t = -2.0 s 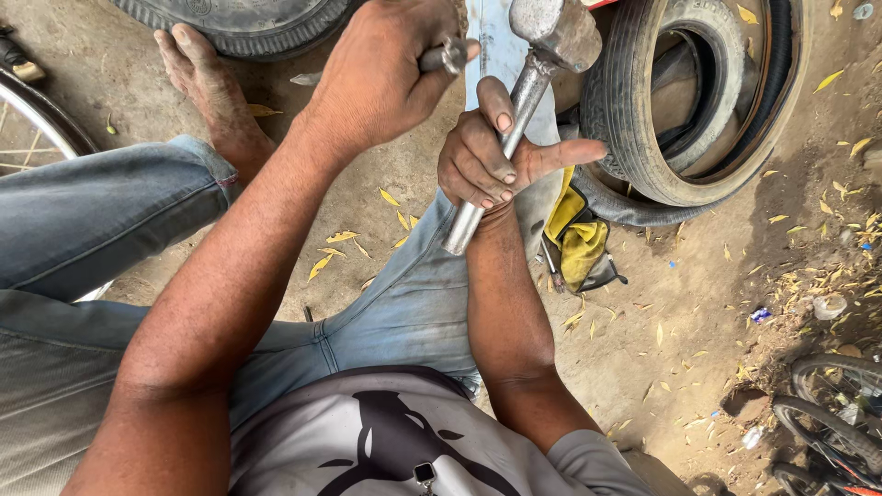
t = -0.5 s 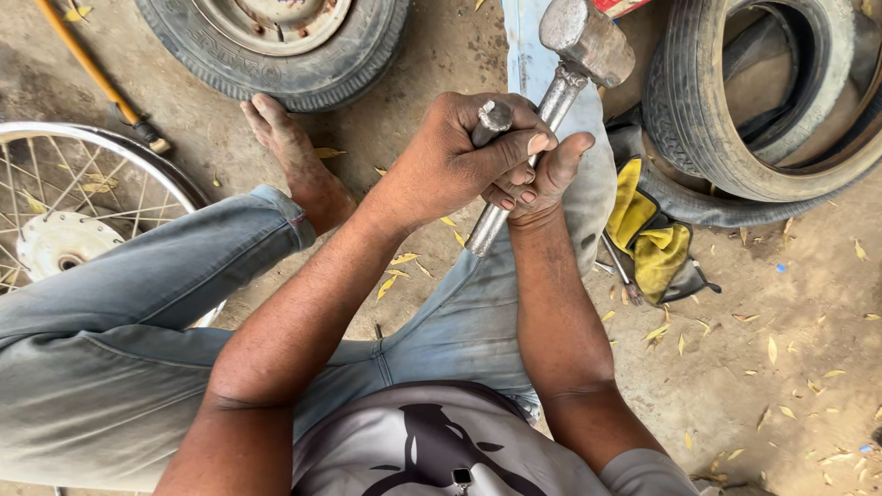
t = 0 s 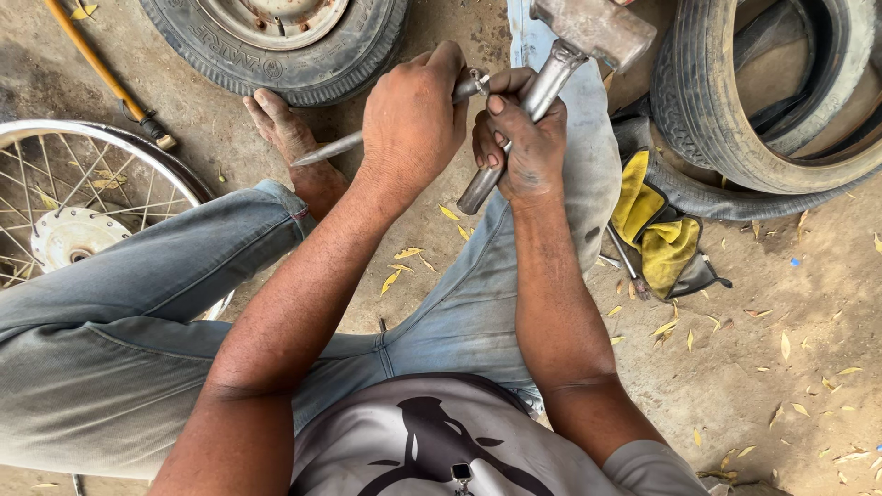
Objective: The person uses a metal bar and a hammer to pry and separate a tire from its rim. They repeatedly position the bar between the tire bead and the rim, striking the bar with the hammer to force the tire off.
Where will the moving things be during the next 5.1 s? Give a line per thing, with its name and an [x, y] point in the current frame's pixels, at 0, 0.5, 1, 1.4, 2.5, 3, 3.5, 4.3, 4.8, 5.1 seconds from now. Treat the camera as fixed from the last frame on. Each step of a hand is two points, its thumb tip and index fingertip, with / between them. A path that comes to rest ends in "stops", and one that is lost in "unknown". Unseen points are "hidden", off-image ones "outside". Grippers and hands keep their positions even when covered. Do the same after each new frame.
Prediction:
steel sledge hammer: [551, 80] [533, 80] [520, 80] [523, 78] [496, 79] [465, 82] [452, 89] [372, 113] [354, 127] [354, 127]
metal pry bar: [390, 124] [365, 120] [358, 127] [430, 94] hidden hidden outside [317, 76] [315, 138] [338, 152]
left hand: [461, 88]/[451, 77] [422, 87]/[423, 73] [422, 97]/[419, 91] [473, 96]/[476, 75] unknown
right hand: [491, 99]/[491, 93] [478, 95]/[480, 81] [469, 91]/[475, 91] [485, 85]/[484, 88] [474, 76]/[474, 87] [442, 88]/[445, 102] [431, 97]/[456, 87] [360, 67]/[382, 95] [436, 132]/[374, 279] [416, 150]/[350, 315]

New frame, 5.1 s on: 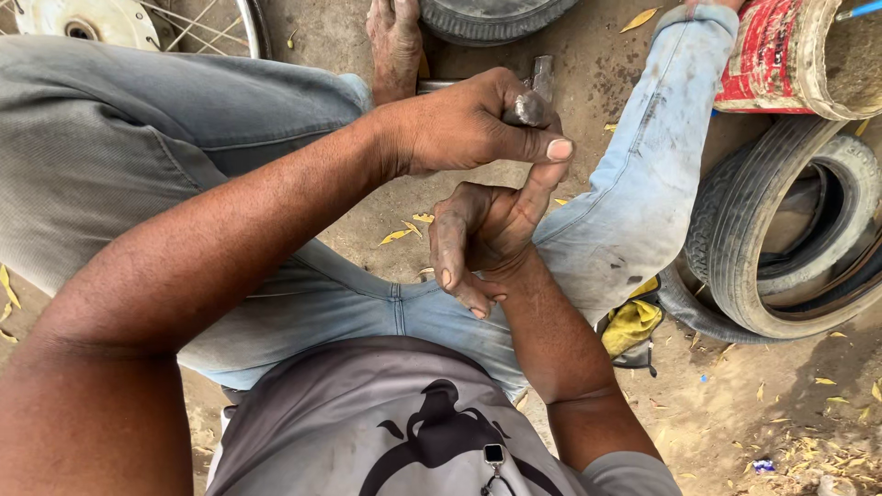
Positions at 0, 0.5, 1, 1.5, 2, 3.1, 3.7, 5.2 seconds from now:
steel sledge hammer: [496, 87] [496, 87] [496, 87] [496, 87] [499, 89] [509, 136] [528, 126] [548, 153]
metal pry bar: [521, 107] [507, 89] [490, 81] [463, 42] [492, 96] [511, 50] [509, 23] [424, 23]
left hand: [571, 156]/[551, 173] [552, 125]/[521, 144] [531, 109]/[506, 135] [488, 82]/[496, 60] [484, 156]/[496, 143] [536, 56]/[521, 44] [525, 68]/[504, 16] [427, 48]/[423, 41]
right hand: [578, 146]/[451, 269] [548, 126]/[424, 214] [530, 114]/[401, 182] [576, 96]/[455, 113] [499, 73]/[500, 84] [476, 145]/[487, 154] [516, 75]/[505, 114] [529, 119]/[527, 148]

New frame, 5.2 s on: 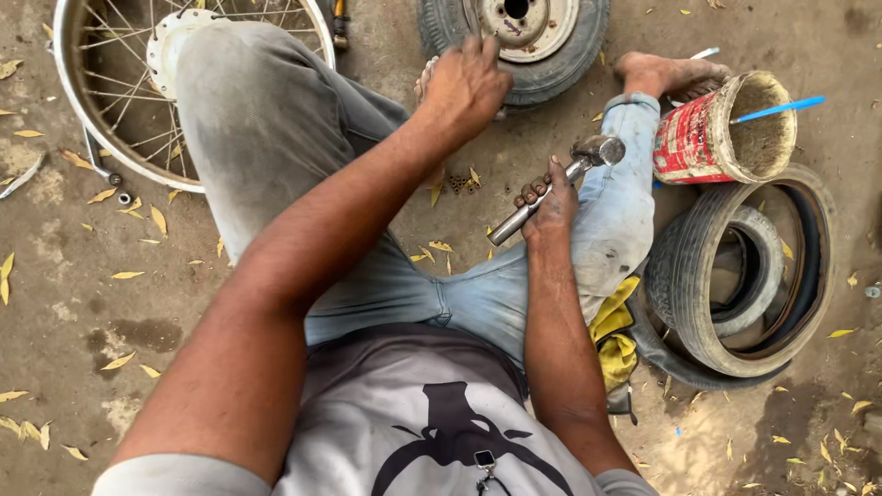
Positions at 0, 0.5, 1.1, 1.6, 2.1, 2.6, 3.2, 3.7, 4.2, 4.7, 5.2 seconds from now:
steel sledge hammer: [568, 176] [578, 173] [506, 213] [493, 157] [538, 175] [553, 183] [584, 253] [526, 249] [507, 201] [484, 167] [522, 151]
metal pry bar: [482, 76] [482, 96] [470, 82] [468, 73] [475, 76] [496, 105] [504, 95] [490, 94] [478, 80] [468, 77] [466, 66]
left hand: [483, 92]/[478, 89] [500, 111]/[488, 100] [489, 90]/[478, 85] [484, 84]/[462, 65] [486, 103]/[482, 118] [516, 147]/[501, 146] [518, 100]/[498, 102] [502, 89]/[489, 87] [496, 93]/[486, 89] [487, 83]/[467, 71] [477, 83]/[472, 95]
right hand: [555, 149]/[551, 173] [552, 168]/[559, 182] [481, 180]/[488, 172] [470, 167]/[482, 176] [507, 170]/[516, 180] [523, 175]/[529, 185] [532, 186]/[547, 190] [504, 190]/[507, 188] [505, 180]/[517, 186] [493, 177]/[498, 170] [501, 150]/[512, 148]

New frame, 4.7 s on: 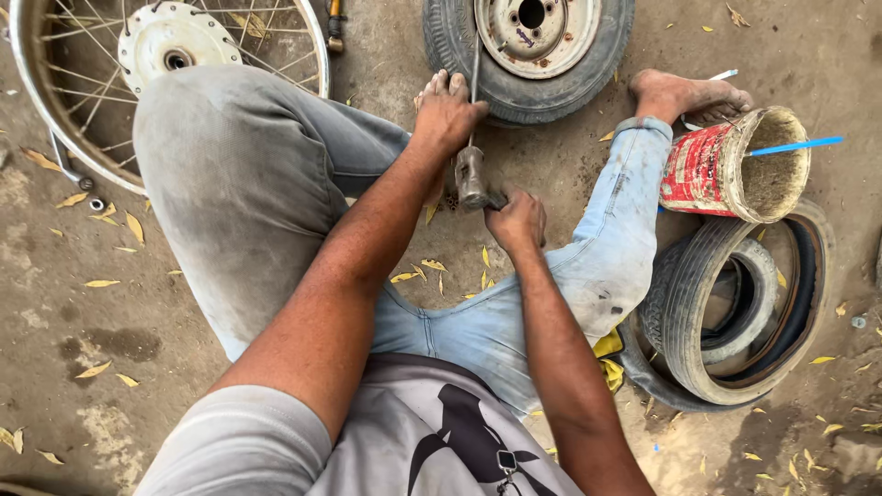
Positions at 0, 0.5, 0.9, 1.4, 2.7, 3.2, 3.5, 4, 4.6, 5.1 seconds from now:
steel sledge hammer: [485, 193] [527, 185] [578, 186] [596, 203] [644, 289] [609, 227] [650, 243] [645, 247] [631, 246] [626, 237]
metal pry bar: [474, 94] [473, 83] [483, 87] [486, 92] [556, 123] [532, 144] [673, 171] [663, 223] [650, 213] [639, 212]
small tire on a steel rim: [529, 21] [529, 21] [529, 21] [529, 21] [529, 21] [529, 21] [529, 21] [546, 46] [619, 64] [541, 115]
left hand: [495, 103]/[474, 86] [484, 103]/[478, 112] [499, 111]/[486, 90] [504, 109]/[478, 91] [577, 148]/[560, 140] [541, 180]/[540, 169] [736, 144]/[669, 189] [512, 134]/[552, 78] [598, 119]/[613, 39] [451, 9]/[476, 33]
right hand: [494, 205]/[500, 197] [505, 182]/[517, 179] [546, 177]/[554, 187] [565, 193]/[581, 202] [614, 246]/[606, 257] [579, 207]/[585, 209] [647, 228]/[616, 200] [637, 240]/[623, 247] [624, 230]/[610, 235] [619, 227]/[604, 233]

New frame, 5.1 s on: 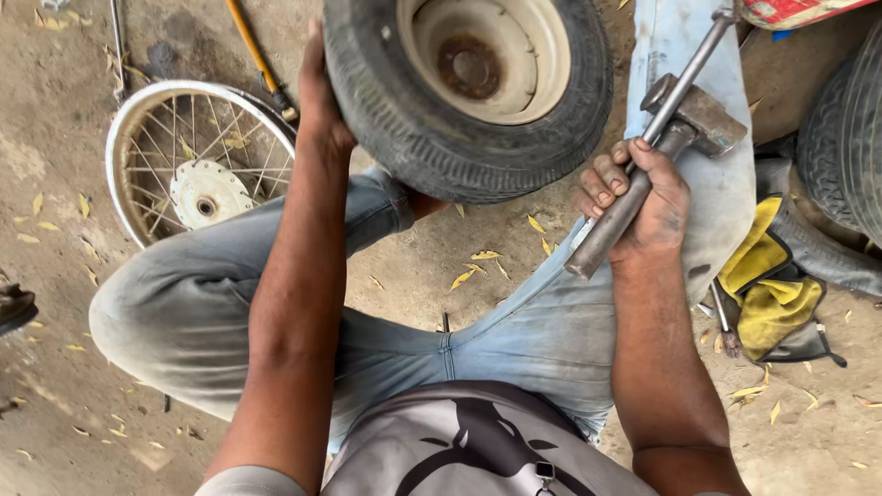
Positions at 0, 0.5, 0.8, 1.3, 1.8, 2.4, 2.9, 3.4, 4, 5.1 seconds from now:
steel sledge hammer: [661, 154] [657, 143] [648, 143] [647, 131] [591, 163] [688, 152] [574, 217] [563, 231] [551, 148] [731, 127]
metal pry bar: [667, 110] [654, 103] [646, 101] [643, 81] [547, 70] [538, 56] [507, 78] [498, 70] [500, 60] [546, 19]
small tire on a steel rim: [469, 69] [457, 3] outside outside [377, 23] stops
left hand: [323, 25]/[370, 19] [488, 34]/outside [467, 102]/[490, 2] outside [595, 45]/[571, 64] [606, 85]/[587, 80] [551, 93]/[529, 106] [527, 82]/[518, 89] [548, 88]/[530, 93] [588, 19]/[588, 18]
right hand: [643, 146]/[626, 162] [632, 139]/[619, 154] [620, 136]/[608, 151] [626, 121]/[614, 136] [562, 180]/[555, 144] [633, 164]/[632, 153] [517, 187]/[534, 182] [502, 187]/[517, 183] [520, 158]/[540, 179] [710, 148]/[704, 157]

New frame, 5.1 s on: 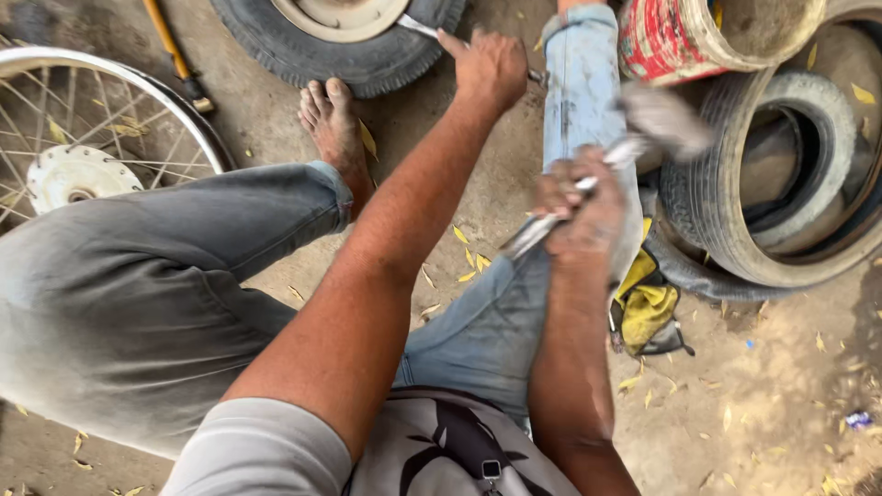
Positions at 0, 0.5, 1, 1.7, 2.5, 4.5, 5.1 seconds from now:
steel sledge hammer: [617, 158] [539, 135] hidden hidden [766, 246] [792, 214] [747, 242]
metal pry bar: [473, 51] [462, 52] [470, 22] [452, 41] [430, 59] [433, 58] [409, 74]
left hand: [508, 57]/[507, 56] [497, 55]/[496, 54] [520, 19]/[511, 23] [496, 51]/[499, 58] [472, 80]/[476, 85] [463, 65]/[473, 63] [441, 93]/[451, 97]
right hand: [602, 174]/[599, 182] [528, 121]/[535, 144] unknown

